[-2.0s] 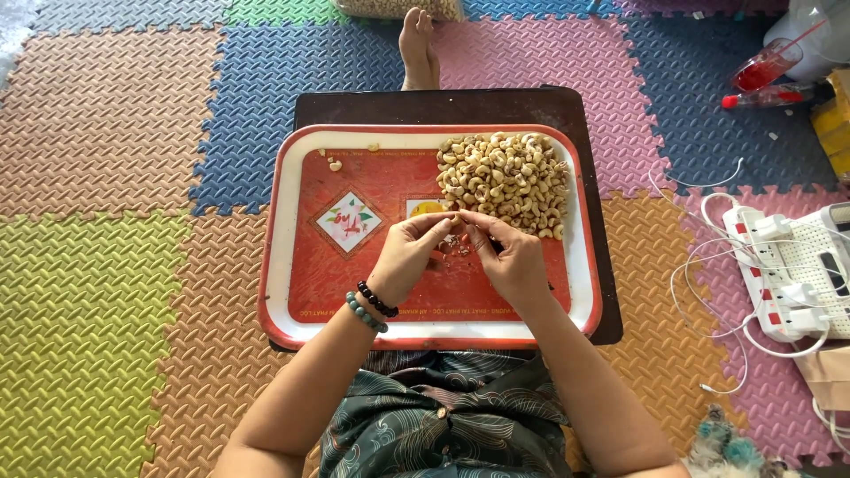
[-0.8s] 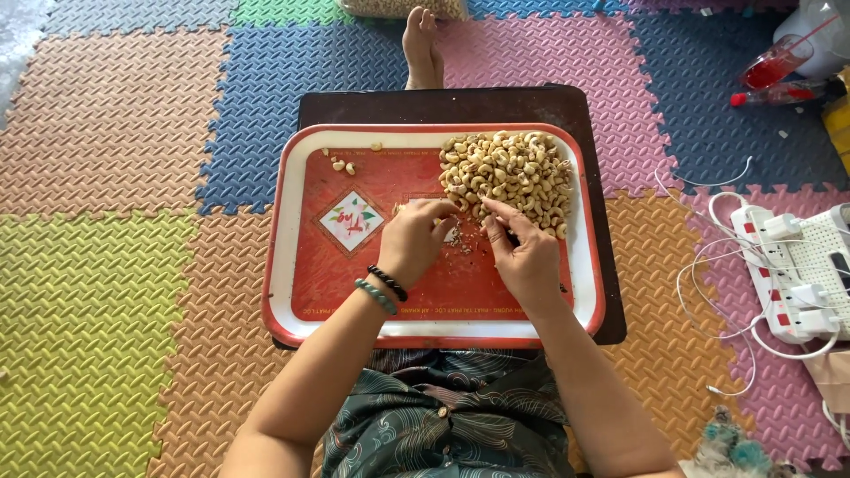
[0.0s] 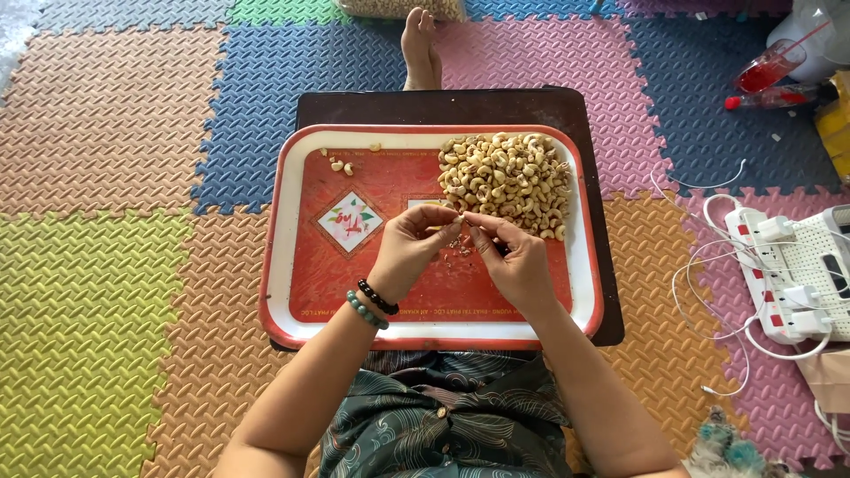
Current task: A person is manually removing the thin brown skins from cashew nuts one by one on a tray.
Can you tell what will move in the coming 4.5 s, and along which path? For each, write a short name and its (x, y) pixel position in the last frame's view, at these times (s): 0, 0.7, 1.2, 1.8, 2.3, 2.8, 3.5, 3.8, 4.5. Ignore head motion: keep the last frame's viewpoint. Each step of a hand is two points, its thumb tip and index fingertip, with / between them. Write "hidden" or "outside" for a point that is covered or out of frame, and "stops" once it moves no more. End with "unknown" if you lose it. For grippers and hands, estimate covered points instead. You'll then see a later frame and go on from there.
small pale cashew nut: (460, 218) (457, 216) (377, 153) stops
pale cashew nut: hidden hidden (458, 202) (454, 217) (452, 219) (452, 220) (451, 219) (451, 219) (458, 217)
left hand: (461, 225)/(454, 214) (453, 221)/(454, 213) (447, 209)/(450, 204) (446, 217)/(449, 205) stops

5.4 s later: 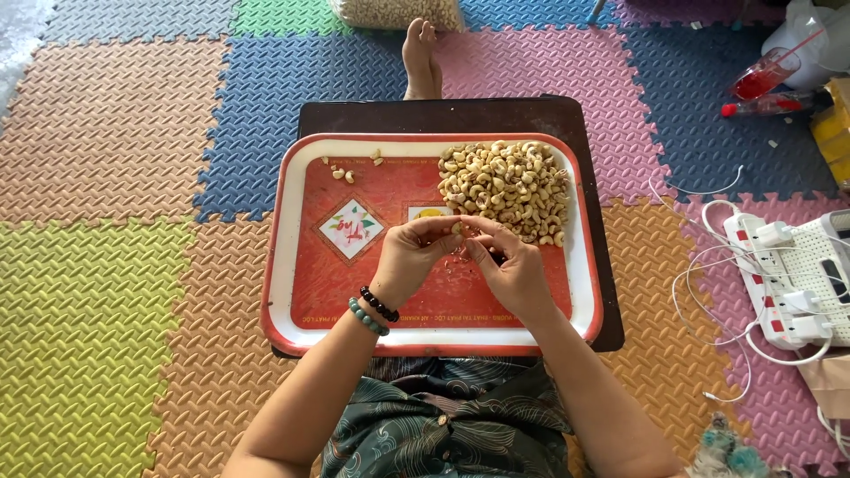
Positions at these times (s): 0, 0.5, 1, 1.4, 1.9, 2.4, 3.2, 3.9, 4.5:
left hand: (463, 239)/(458, 218) (460, 233)/(455, 219) (460, 233)/(456, 219) (461, 232)/(455, 219) stops
right hand: (464, 241)/(460, 217) (467, 237)/(458, 221) (466, 237)/(460, 221) (467, 240)/(458, 223) (472, 242)/(456, 222) (474, 236)/(463, 216) (474, 237)/(468, 216) (469, 238)/(467, 222) (481, 231)/(477, 213)

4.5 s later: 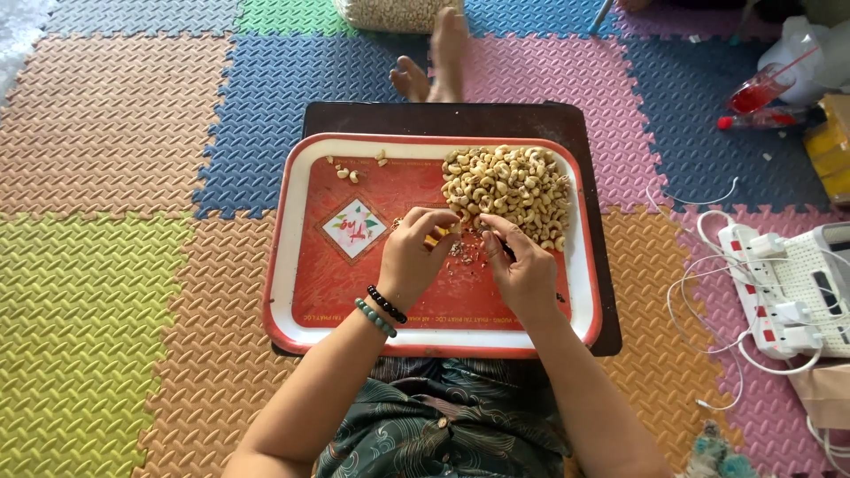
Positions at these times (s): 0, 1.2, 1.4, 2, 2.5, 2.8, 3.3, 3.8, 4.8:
right hand: (486, 234)/(482, 217) (471, 239)/(467, 221) (470, 242)/(463, 225) (479, 237)/(470, 222) (477, 236)/(470, 218) (479, 236)/(473, 218) (483, 236)/(475, 222) (484, 233)/(479, 217) (473, 241)/(469, 218)

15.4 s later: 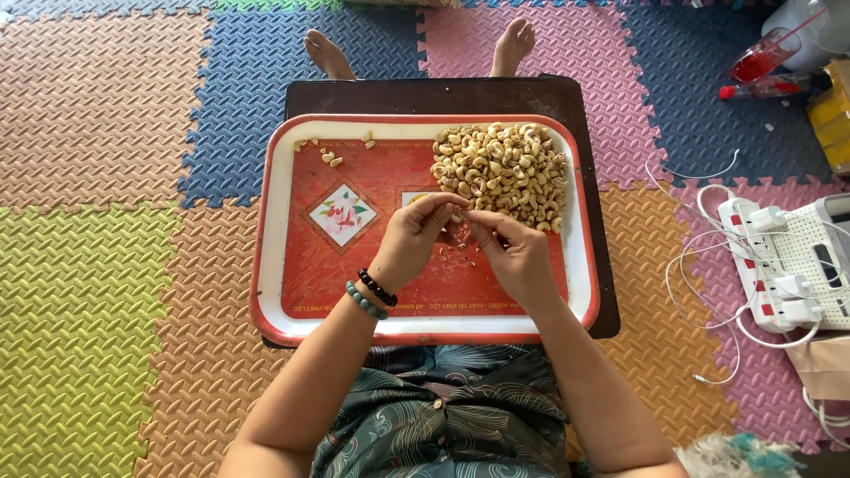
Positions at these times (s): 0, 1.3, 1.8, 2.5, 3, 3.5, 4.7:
left hand: (449, 205)/(462, 199) (459, 224)/(465, 199) stops

